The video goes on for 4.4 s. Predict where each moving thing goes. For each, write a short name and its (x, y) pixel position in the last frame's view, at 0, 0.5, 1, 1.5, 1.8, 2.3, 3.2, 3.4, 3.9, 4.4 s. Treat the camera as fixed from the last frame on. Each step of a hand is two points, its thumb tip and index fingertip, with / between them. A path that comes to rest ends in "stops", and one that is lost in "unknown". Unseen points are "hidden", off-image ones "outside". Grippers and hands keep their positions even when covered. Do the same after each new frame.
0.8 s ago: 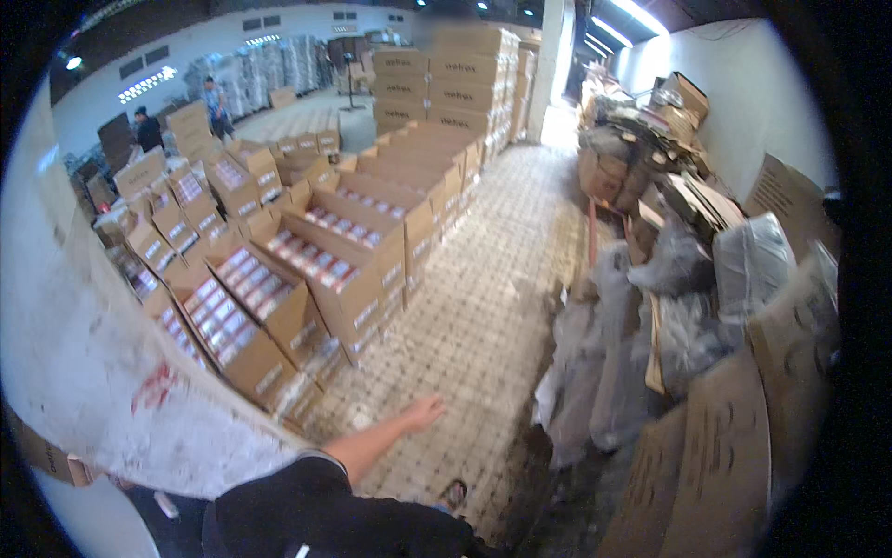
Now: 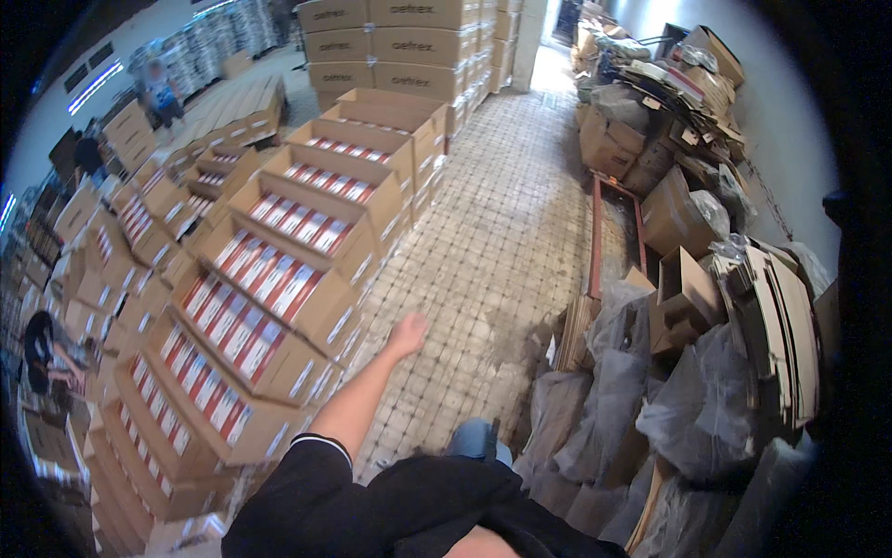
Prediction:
left hand: (423, 328)/(420, 324) (431, 265)/(430, 269) (483, 134)/(481, 138) (458, 123)/(456, 126) (448, 120)/(447, 123) (428, 97)/(426, 102) (344, 78)/(343, 82) (324, 80)/(324, 84) (298, 102)/(300, 105) (314, 119)/(316, 130)
right hand: (510, 499)/(507, 501) (552, 260)/(551, 262) (558, 232)/(561, 239) (535, 152)/(537, 155) (477, 104)/(477, 105) (442, 107)/(442, 109) (341, 95)/(340, 98) (345, 94)/(344, 96) (322, 97)/(324, 98) (264, 112)/(260, 110)

